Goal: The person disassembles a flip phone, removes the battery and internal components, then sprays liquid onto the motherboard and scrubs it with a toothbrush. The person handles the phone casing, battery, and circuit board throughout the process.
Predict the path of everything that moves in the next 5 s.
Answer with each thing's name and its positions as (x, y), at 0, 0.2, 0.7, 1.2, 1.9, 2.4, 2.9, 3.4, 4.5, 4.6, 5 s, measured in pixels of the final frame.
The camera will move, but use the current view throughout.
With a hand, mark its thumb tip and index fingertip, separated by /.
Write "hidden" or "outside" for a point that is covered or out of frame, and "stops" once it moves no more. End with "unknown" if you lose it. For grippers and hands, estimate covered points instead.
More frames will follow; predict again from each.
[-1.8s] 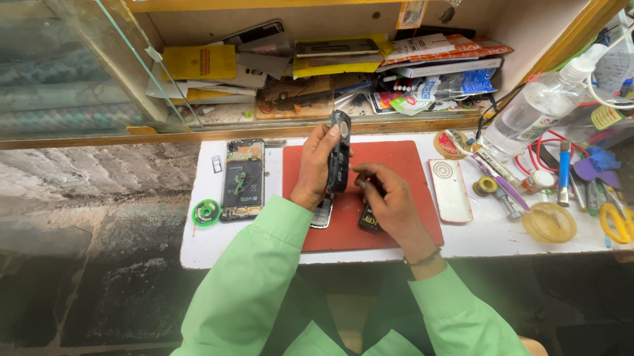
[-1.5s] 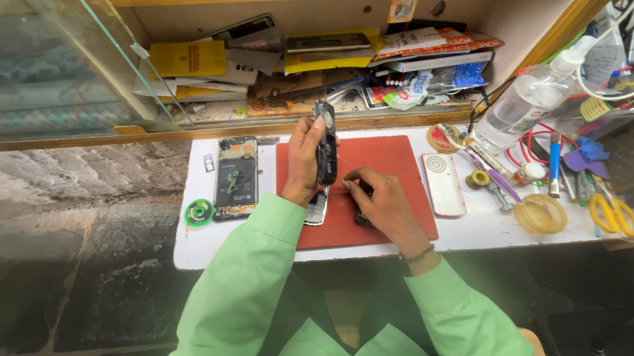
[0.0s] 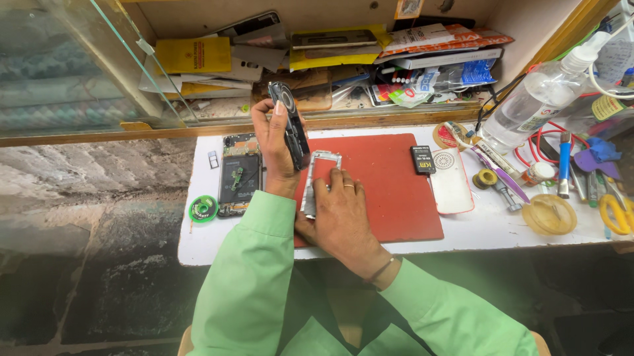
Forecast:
black phone housing: (290, 126) (293, 125) (300, 130) (305, 131) (329, 143) (337, 147) (343, 152) (334, 156) (339, 148) (338, 145) (344, 143)
white phone front casing with keypad: (320, 184) (341, 169) (378, 185) (450, 180) (444, 185) stops
metal tweezers: hidden hidden hidden hidden hidden hidden hidden (430, 195) outside outside hidden
left hand: (279, 106)/(277, 104) (282, 106)/(280, 104) (292, 109)/(287, 104) (298, 110)/(292, 105) (333, 124)/(323, 113) (344, 140)/(329, 114) (363, 144)/(339, 125) (349, 135)/(326, 127) (348, 125)/(348, 113) (347, 123)/(346, 112) (353, 127)/(351, 116)
right hand: (305, 213)/(320, 191) (338, 200)/(347, 183) (383, 215)/(405, 181) (446, 196)/(447, 192) (463, 193)/(488, 180) outside outside (427, 196)/(431, 180) outside outside outside

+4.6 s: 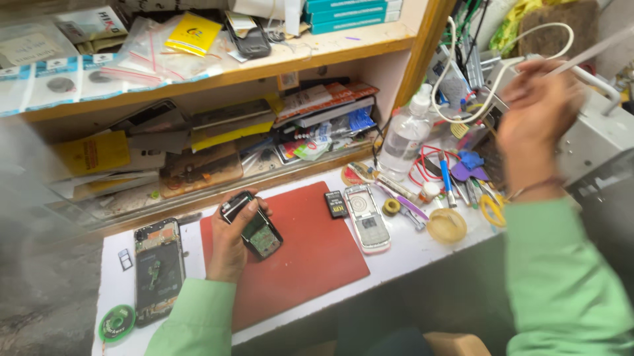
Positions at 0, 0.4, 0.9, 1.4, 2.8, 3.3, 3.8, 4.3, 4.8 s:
black phone housing: (252, 224) (258, 220) (257, 225) (239, 235) (249, 257) (251, 259) stops
circuit board with screen and speaker: (254, 227) (260, 223) (258, 226) (239, 236) (250, 259) (252, 261) stops
metal tweezers: (575, 61) hidden hidden hidden (338, 250) (322, 260) (325, 260) (318, 256) (311, 266)
left hand: (254, 204)/(254, 192) (262, 205)/(261, 193) (260, 210)/(258, 200) (204, 209)/(236, 201) (211, 227)/(244, 224) (213, 228)/(244, 224) (213, 228)/(244, 225) (212, 231)/(245, 225) (213, 235)/(242, 228)
right hand: (540, 73)/(544, 65) outside outside (428, 163)/(426, 150) (335, 251)/(317, 256) (306, 269)/(312, 256) (312, 268)/(318, 257) (311, 266)/(314, 252) (291, 269)/(301, 257)

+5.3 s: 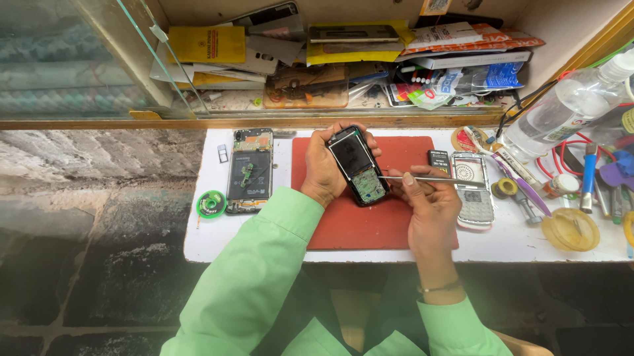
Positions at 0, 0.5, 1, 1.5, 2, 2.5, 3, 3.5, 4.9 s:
black phone housing: (357, 166) (356, 167) (363, 167) (370, 177) (371, 177) (369, 170) stops
circuit board with screen and speaker: (359, 168) (358, 169) (365, 169) (371, 179) (372, 181) (371, 174) stops
metal tweezers: (432, 180) (430, 177) (443, 185) (459, 163) (444, 149) (442, 170) (454, 154) (446, 128) (427, 97)
left hand: (330, 127)/(359, 129) (331, 125)/(362, 129) (330, 111)/(377, 125) (350, 121)/(396, 150) (356, 124)/(407, 149) (349, 117)/(393, 143) (343, 114)/(389, 138) (347, 114)/(396, 144) (352, 116)/(397, 149)
right hand: (407, 178)/(411, 167) (410, 179)/(412, 170) (425, 183)/(428, 170) (443, 162)/(449, 148) (419, 153)/(428, 130) (421, 179)/(432, 155) (444, 153)/(449, 140) (421, 130)/(427, 118) (422, 97)/(419, 92)

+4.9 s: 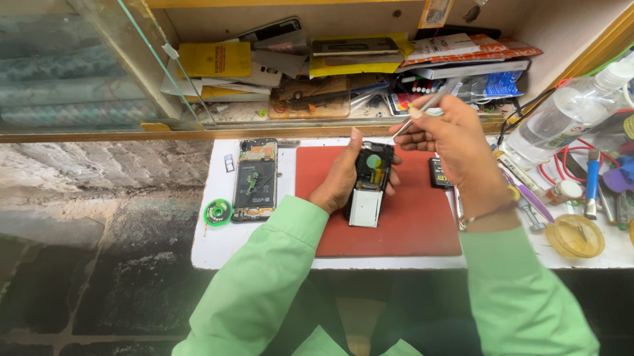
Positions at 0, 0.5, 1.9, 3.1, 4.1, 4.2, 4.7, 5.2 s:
black phone housing: (371, 182) (366, 178) (367, 183) (361, 169) (361, 171) (361, 169) (363, 168) (357, 174)
circuit board with screen and speaker: (371, 185) (367, 181) (368, 186) (364, 171) (367, 173) (368, 172) (368, 170) (359, 177)
metal tweezers: (424, 111) (433, 159) (432, 137) (407, 195) (413, 204) (424, 204) (403, 218) (427, 209)
left hand: (353, 129)/(396, 161) (342, 129)/(383, 148) (348, 130)/(392, 148) (335, 126)/(361, 138) (334, 125)/(353, 132) (333, 125)/(353, 131) (332, 124)/(354, 132) (327, 128)/(364, 129)
right hand: (419, 111)/(416, 106) (414, 153)/(414, 142) (419, 136)/(417, 131) (386, 191)/(386, 176) (392, 195)/(395, 182) (403, 197)/(405, 184) (385, 208)/(385, 194) (412, 205)/(415, 190)

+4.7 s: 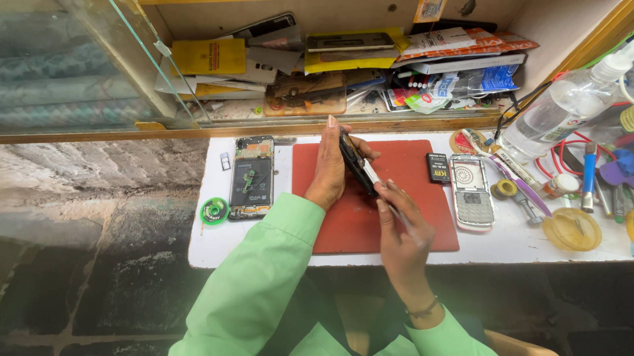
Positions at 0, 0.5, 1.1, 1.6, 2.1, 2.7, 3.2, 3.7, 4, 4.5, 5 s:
black phone housing: (359, 164) (354, 169) (353, 171) (355, 171) (352, 172) (353, 173) (355, 172) (354, 176) stops
circuit board with screen and speaker: (364, 166) (355, 173) (353, 175) (353, 175) (355, 176) (353, 179) (356, 176) stops
metal tweezers: (399, 213) (423, 203) (418, 198) (425, 207) (411, 195) (414, 162) (418, 169) (416, 165) (433, 158) (375, 158) (372, 163)
left hand: (327, 120)/(350, 128) (322, 125)/(359, 125) (320, 127)/(359, 130) (321, 127)/(356, 133) (323, 128)/(357, 134) (327, 129)/(363, 138) (330, 129)/(363, 133) (342, 130)/(366, 141) (338, 127)/(364, 139) (342, 127)/(362, 136) (322, 121)/(365, 136)
right hand: (381, 203)/(380, 189) (408, 199)/(411, 184) (406, 192)/(407, 180) (406, 197)/(409, 183) (393, 186)/(396, 173) (404, 164)/(394, 157) (398, 169)/(394, 158) (409, 162)/(402, 156) (423, 157)/(406, 170) (362, 164)/(372, 153) (359, 174)/(361, 170)

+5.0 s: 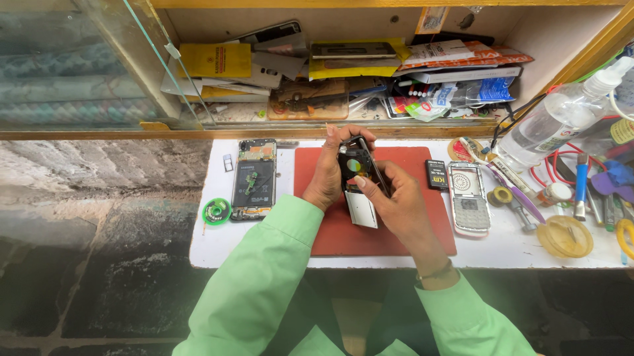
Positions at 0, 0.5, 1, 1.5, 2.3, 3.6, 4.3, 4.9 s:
black phone housing: (361, 178) (348, 179) (337, 184) (335, 194) (345, 193) stops
circuit board with screen and speaker: (362, 183) (383, 184) (398, 178) (393, 179) (389, 182) (367, 169) (384, 163) (376, 165)
metal tweezers: (374, 168) (394, 152) (412, 154) (415, 159) (415, 160) (411, 168) (425, 162) (422, 163)
left hand: (327, 125)/(368, 141) (318, 120)/(367, 136) (326, 119)/(348, 146) (334, 129)/(326, 157) (406, 192)/(377, 164) (357, 158)/(371, 143) (369, 180)/(372, 155) (364, 158)/(351, 135)
right hand: (362, 179)/(363, 174) (393, 169)/(385, 171) (411, 166)/(405, 167) (405, 166)/(402, 170) (400, 168)/(397, 162) (399, 182)/(390, 176) (410, 182)/(398, 170) (404, 183)/(397, 170)

